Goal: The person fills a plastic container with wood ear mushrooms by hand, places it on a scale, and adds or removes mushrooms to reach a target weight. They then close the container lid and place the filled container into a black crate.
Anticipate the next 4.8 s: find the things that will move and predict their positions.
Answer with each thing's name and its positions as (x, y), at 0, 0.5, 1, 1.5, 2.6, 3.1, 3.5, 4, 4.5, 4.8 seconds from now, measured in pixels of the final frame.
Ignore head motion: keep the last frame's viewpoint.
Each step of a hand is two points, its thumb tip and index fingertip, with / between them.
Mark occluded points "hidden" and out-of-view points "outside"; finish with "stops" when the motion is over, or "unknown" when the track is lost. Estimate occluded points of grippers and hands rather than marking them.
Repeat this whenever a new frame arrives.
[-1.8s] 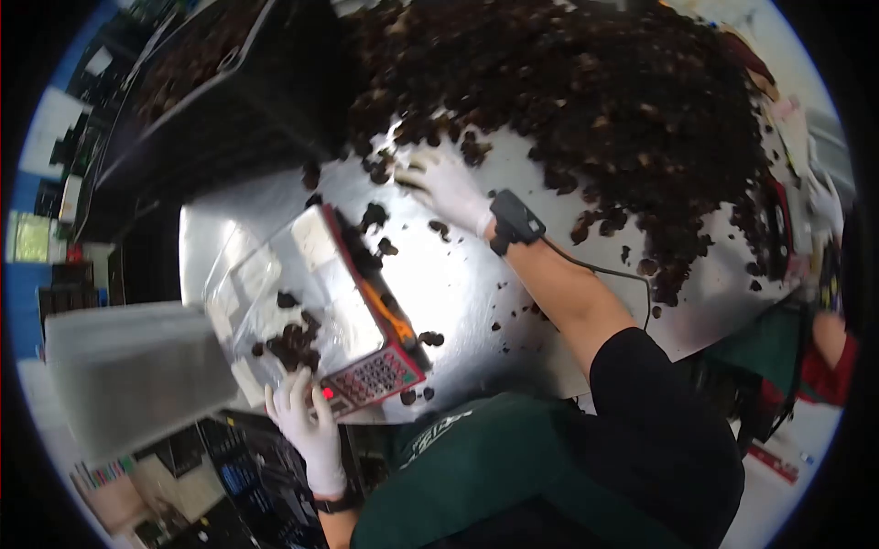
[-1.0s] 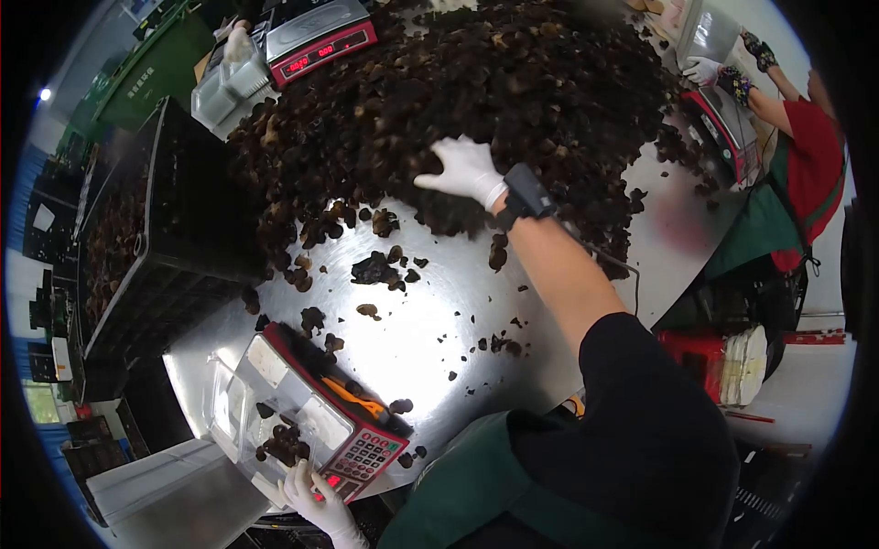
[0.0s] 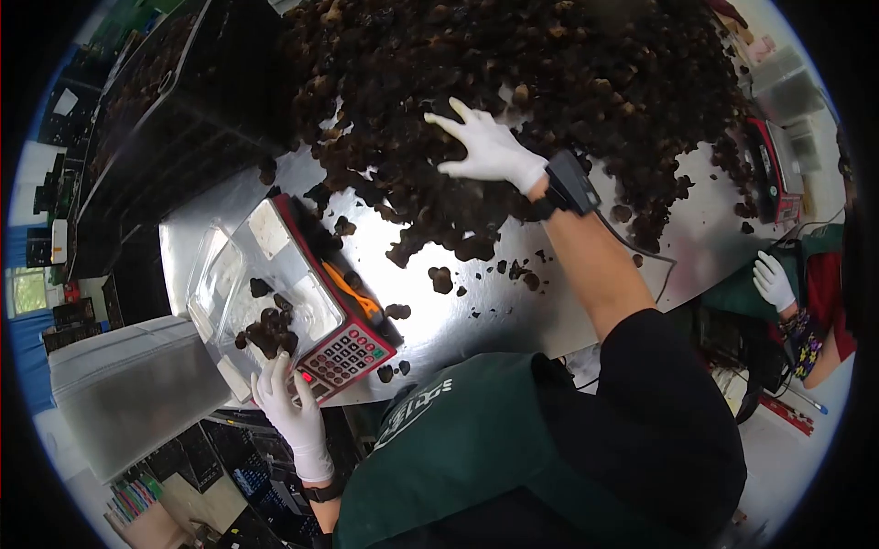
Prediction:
handful of wood ear mushrooms: hidden hidden hidden (457, 212) (257, 251) (286, 310) (286, 310) (286, 310) hidden hidden
handful of wood ear mushrooms: hidden hidden hidden hidden hidden hidden hidden (420, 146) (247, 352) (254, 342)
left hand: (296, 377)/(285, 358) (296, 384)/(282, 362) (295, 390)/(279, 369) (295, 388)/(282, 367) (245, 381)/(206, 369) (264, 368)/(235, 343) (265, 368)/(231, 344) (215, 420)/(181, 415) (247, 385)/(210, 369) (259, 385)/(219, 366)
right hand: (444, 169)/(430, 115) (503, 250)/(497, 200) (448, 259)/(425, 227) (457, 230)/(445, 213) (185, 269)/(193, 277) (306, 282)/(281, 250) (372, 202)/(344, 167) (400, 138)/(405, 128) (256, 356)/(221, 343) (252, 334)/(201, 293)

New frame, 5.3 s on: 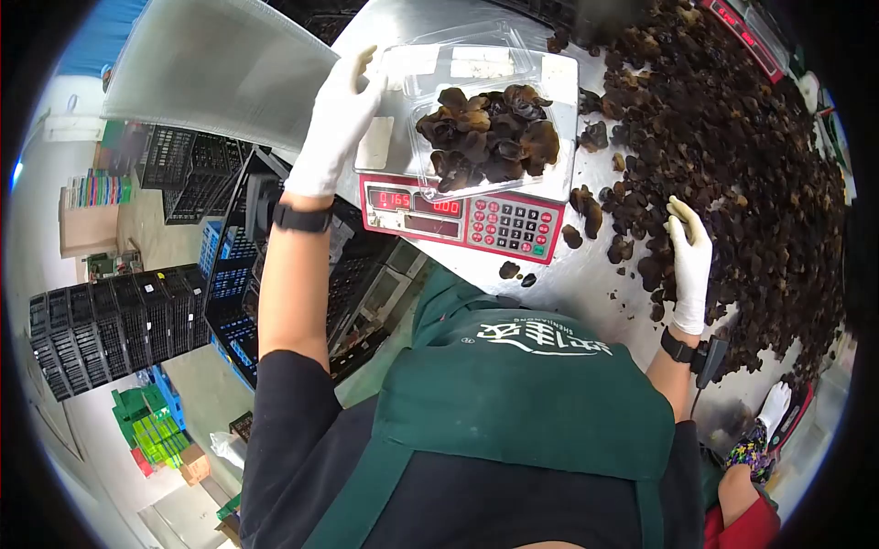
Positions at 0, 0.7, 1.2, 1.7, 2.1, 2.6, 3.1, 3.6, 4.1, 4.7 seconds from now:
clear plastic clamshell container: (474, 117) (475, 116) (475, 120) (482, 123) (487, 136) (487, 131) (491, 137) (475, 141) (383, 244) (282, 215)
wood ear mushroom piece: hidden (603, 208) (596, 140) (542, 141) hidden hidden hidden hidden hidden hidden
left hand: (384, 74)/(372, 47) (409, 58)/(390, 33) (407, 56)/(386, 37) (372, 81)/(379, 43) (426, 194)/(408, 137) (429, 183)/(411, 136) (436, 191)/(404, 144) (375, 92)/(366, 64) (357, 247)/(363, 233) (262, 217)/(263, 218)
right hand: (671, 219)/(673, 199) (600, 213)/(604, 198) (613, 143)/(604, 120) (596, 121)/(599, 88) (571, 151)/(558, 128) (566, 158)/(562, 114) (569, 157)/(565, 124) (569, 230)/(549, 224) (495, 261)/(477, 255) (556, 242)/(537, 234)

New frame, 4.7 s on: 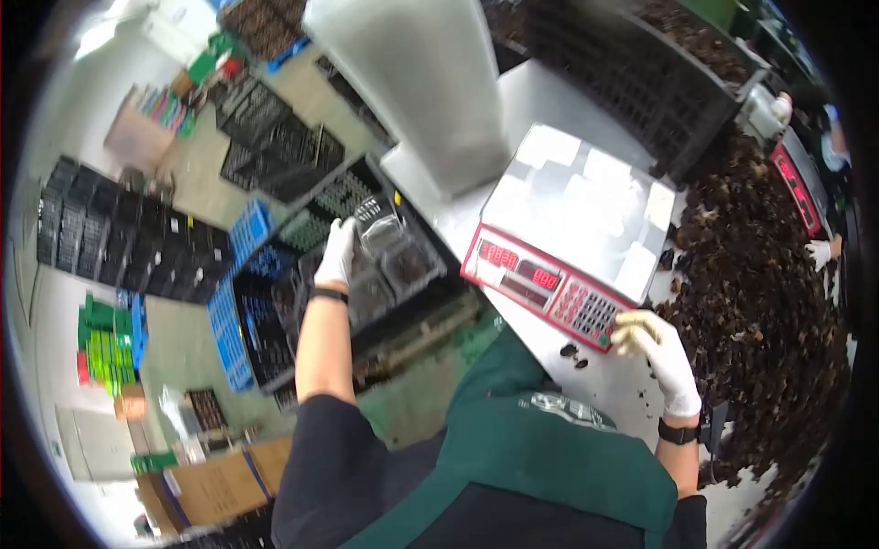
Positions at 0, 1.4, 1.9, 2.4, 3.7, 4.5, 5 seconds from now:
handful of wood ear mushrooms: hidden hidden (685, 309) (725, 311) (582, 242) (606, 230) (606, 230)
large wood ear mushroom piece: hidden hidden hidden hidden hidden (658, 270) (641, 258)
left hand: (353, 216)/(348, 218) (591, 273)/(606, 264) (597, 284)/(612, 274) (576, 244)/(590, 223) (584, 244)/(593, 200) (634, 271)/(641, 248) (607, 297)/(612, 274)
right hand: (634, 331)/(620, 321) (692, 331)/(712, 306) (697, 329)/(702, 300) (742, 305)/(739, 279) (621, 251)/(612, 213) (664, 265)/(649, 256) (652, 249)/(648, 231)

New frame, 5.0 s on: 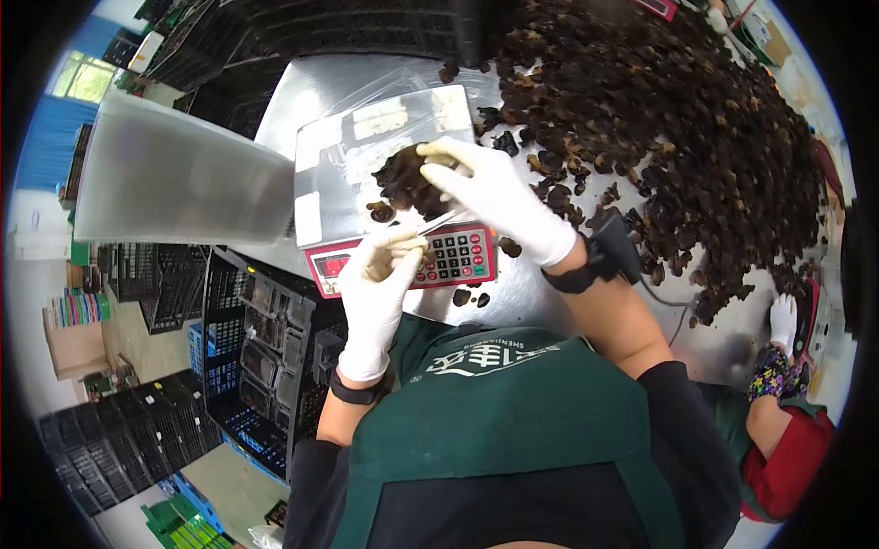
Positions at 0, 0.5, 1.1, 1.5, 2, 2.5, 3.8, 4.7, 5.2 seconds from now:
handful of wood ear mushrooms: hidden hidden (658, 214) (675, 212) (596, 181) (422, 160) (425, 177) (425, 177) hidden
handful of wood ear mushrooms: hidden hidden hidden hidden hidden hidden hidden (525, 160) (419, 162)
left hand: (416, 254)/(408, 228) (445, 251)/(455, 206) (421, 231)/(428, 192) (381, 228)/(378, 195) (458, 227)/(458, 185) (389, 200)/(378, 161) (445, 187)/(453, 144) (307, 236)/(279, 207) (313, 252)/(290, 222)
right hand: (429, 175)/(423, 156) (613, 326)/(604, 320) (645, 230)/(652, 210) (688, 195)/(678, 188) (609, 154)/(590, 150) (414, 167)/(400, 136) (650, 261)/(657, 237) (525, 156)/(512, 134) (408, 176)/(374, 129)

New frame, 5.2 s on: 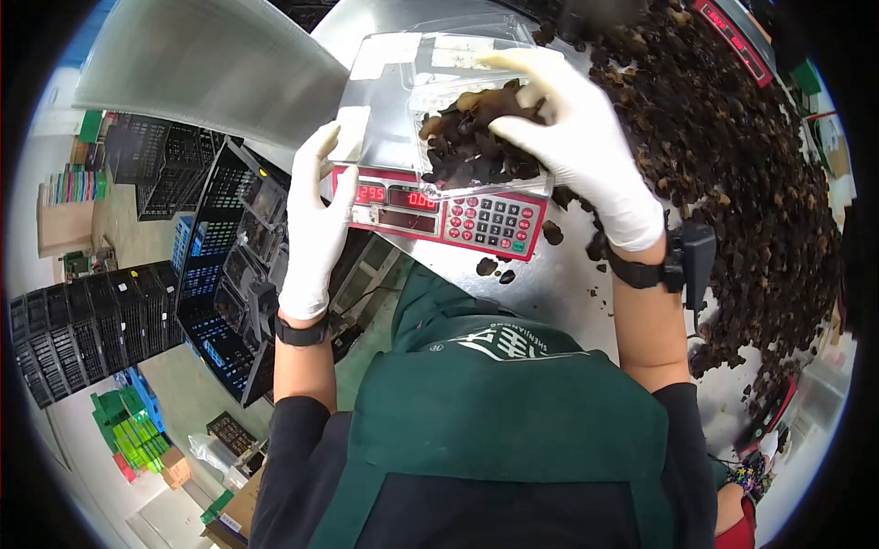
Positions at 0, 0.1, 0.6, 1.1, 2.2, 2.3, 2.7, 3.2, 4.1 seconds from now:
clear plastic clamshell container: (481, 117) (481, 117) (481, 117) (481, 117) (489, 130) (489, 135) (461, 161) (225, 260) hidden
small wood ear mushroom piece: hidden hidden (532, 92) (645, 187) (576, 198) (574, 197) (569, 229) (509, 239) (626, 310)
left hand: (352, 171)/(334, 130) (352, 158)/(336, 118) (376, 122)/(369, 78) (362, 75)/(358, 42) (410, 178)/(421, 125) (419, 184)/(415, 121) (399, 229)/(368, 164) (233, 288)/(230, 282) (106, 36)/(114, 30)
right hand: (505, 123)/(487, 56) (518, 108)/(510, 61) (525, 111)/(519, 76) (642, 125)/(616, 107) (567, 161)/(559, 132) (566, 160)/(559, 128) (550, 183)/(548, 138) (473, 203)/(460, 178) (630, 282)/(619, 265)

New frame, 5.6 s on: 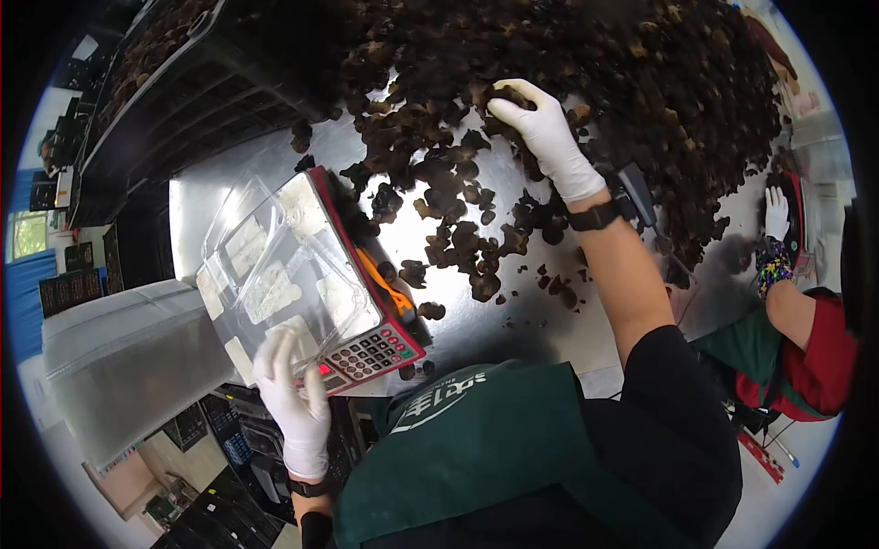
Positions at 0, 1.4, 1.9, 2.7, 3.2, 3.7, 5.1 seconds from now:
handful of wood ear mushrooms: (511, 100) (301, 304) stops
wood ear mushroom piece: hidden hidden (458, 382) (486, 351) (503, 345) (632, 354) hidden
wood ear mushroom clump: hidden hidden hidden (310, 332) (377, 362) hidden (445, 375)
left hand: (306, 363)/(289, 332) (265, 350)/(214, 325) (252, 376)/(226, 353) (321, 330)/(318, 319) (374, 364)/(371, 353) (566, 399)/(581, 360) (462, 377)/(471, 359)
right hand: (491, 104)/(488, 92) (269, 295)/(260, 280) (422, 331)/(407, 333) (492, 353)/(481, 325) (507, 335)/(503, 336) (639, 345)/(634, 344) (553, 212)/(554, 200)

